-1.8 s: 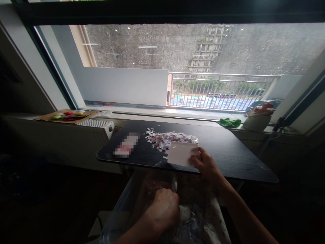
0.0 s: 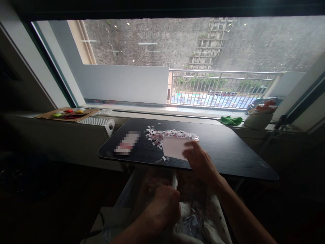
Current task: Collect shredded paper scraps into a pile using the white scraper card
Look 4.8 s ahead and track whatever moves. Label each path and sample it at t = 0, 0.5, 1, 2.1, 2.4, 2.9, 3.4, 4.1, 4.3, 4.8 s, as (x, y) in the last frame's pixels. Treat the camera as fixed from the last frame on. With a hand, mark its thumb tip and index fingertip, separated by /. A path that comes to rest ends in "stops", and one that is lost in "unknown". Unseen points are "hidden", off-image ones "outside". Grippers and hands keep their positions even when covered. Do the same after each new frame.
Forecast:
white scraper card: (178, 148) (183, 148) (185, 149) (183, 152) (177, 158) (195, 144) (195, 143) (184, 144) (185, 142) (182, 145)
clear plastic bin: (144, 205) (144, 205) (142, 204) (147, 205) (146, 205) (142, 204) (133, 205) (138, 204) stops
left hand: (175, 205)/(175, 206) (174, 207)/(174, 206) (173, 203)/(173, 205) (178, 207)/(177, 206) (177, 208)/(177, 207) (174, 206)/(173, 206) (165, 197)/(166, 201) (168, 199)/(168, 202) (168, 199)/(168, 201) (170, 201)/(170, 202)
right hand: (187, 152)/(184, 147) (192, 151)/(191, 146) (193, 149)/(191, 145) (191, 156)/(191, 153) (187, 160)/(187, 157) (203, 146)/(202, 142) (203, 146)/(203, 143) (193, 146)/(192, 143) (193, 146)/(192, 142) (190, 147)/(189, 142)

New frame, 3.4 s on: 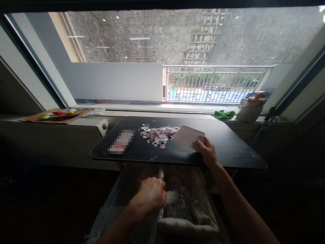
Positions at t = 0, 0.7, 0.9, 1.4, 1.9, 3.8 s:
white scraper card: (189, 138) (179, 139) (179, 138) (177, 140) (173, 141) hidden
clear plastic bin: (130, 202) (134, 200) (135, 199) (137, 199) (138, 199) (148, 205)
left hand: (161, 192)/(162, 196) (164, 193)/(164, 196) (164, 194)/(165, 196) (167, 195)/(166, 196) (168, 195)/(167, 196) (179, 200)/(175, 188)
right hand: (197, 140)/(197, 137) (188, 141)/(187, 138) (187, 141)/(186, 137) (185, 142)/(184, 137) (182, 143)/(181, 139) unknown

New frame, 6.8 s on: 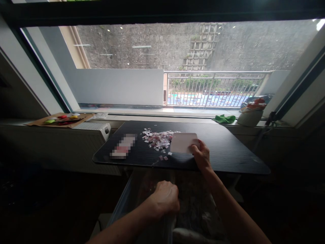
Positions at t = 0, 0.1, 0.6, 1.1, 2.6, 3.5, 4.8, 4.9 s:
white scraper card: (183, 143) (183, 144) (183, 143) (193, 148) (176, 146) (190, 150) (182, 147) (176, 146)
right hand: (192, 145)/(192, 141) (192, 146)/(192, 141) (192, 146)/(192, 141) (203, 149)/(201, 144) (184, 147)/(182, 142) (200, 150)/(197, 143) (191, 148)/(190, 144) (185, 148)/(184, 144)

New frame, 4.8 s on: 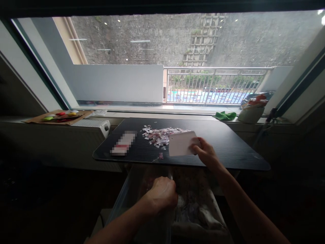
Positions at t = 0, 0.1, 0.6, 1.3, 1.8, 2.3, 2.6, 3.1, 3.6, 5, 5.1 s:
white scraper card: (182, 144) (176, 143) (172, 144) (173, 149) (181, 138) (181, 140) (180, 138) (184, 145) (189, 146) (174, 152) (174, 153)
clear plastic bin: (143, 201) (143, 201) (150, 203) (150, 203) (146, 201) stops
left hand: (172, 195)/(171, 194) (172, 194)/(171, 195) (180, 205)/(178, 200) (179, 202)/(178, 200) (175, 197)/(173, 197) stops
right hand: (192, 145)/(190, 141) (185, 144)/(184, 140) (180, 147)/(180, 143) (182, 151)/(181, 147) (187, 141)/(188, 137) (190, 143)/(189, 138) (187, 142)/(187, 140) (193, 148)/(193, 145) (199, 149)/(199, 146) (184, 155)/(185, 154) (184, 156)/(186, 155)

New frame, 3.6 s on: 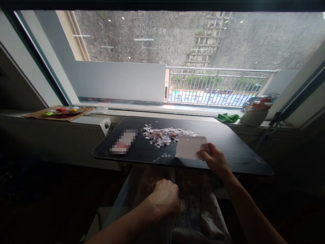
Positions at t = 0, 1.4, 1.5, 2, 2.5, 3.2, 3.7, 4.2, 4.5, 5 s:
white scraper card: (191, 147) (175, 153) (175, 154) (181, 155) (197, 141) (202, 155) (200, 154) (177, 140) (176, 144) (179, 144)
pile of shredded paper scraps: (164, 136) (164, 136) (164, 136) (164, 136) (164, 136) (164, 136) (164, 136) (157, 139) (158, 139) (161, 139)
right hand: (200, 151)/(200, 148) (185, 157)/(186, 156) (185, 158)/(187, 156) (191, 159)/(191, 155) (205, 145)/(206, 142) (212, 158)/(211, 155) (209, 156)/(209, 153) (185, 143)/(186, 140) (185, 147)/(186, 144) (186, 149)/(187, 146)

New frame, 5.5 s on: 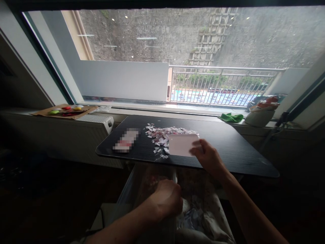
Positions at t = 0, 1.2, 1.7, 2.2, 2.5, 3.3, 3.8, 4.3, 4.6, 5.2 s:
white scraper card: (184, 145) (178, 154) (176, 150) (176, 146) (186, 149) (186, 151) (185, 141) (182, 145) (179, 146) (185, 142)
right hand: (191, 149)/(191, 146) (189, 157)/(190, 155) (183, 156)/(184, 153) (185, 150)/(186, 147) (194, 153)/(195, 150) (195, 151)/(193, 147) (194, 145)/(194, 141) (193, 147)/(193, 144) (191, 148)/(190, 145) (194, 145)/(193, 142)

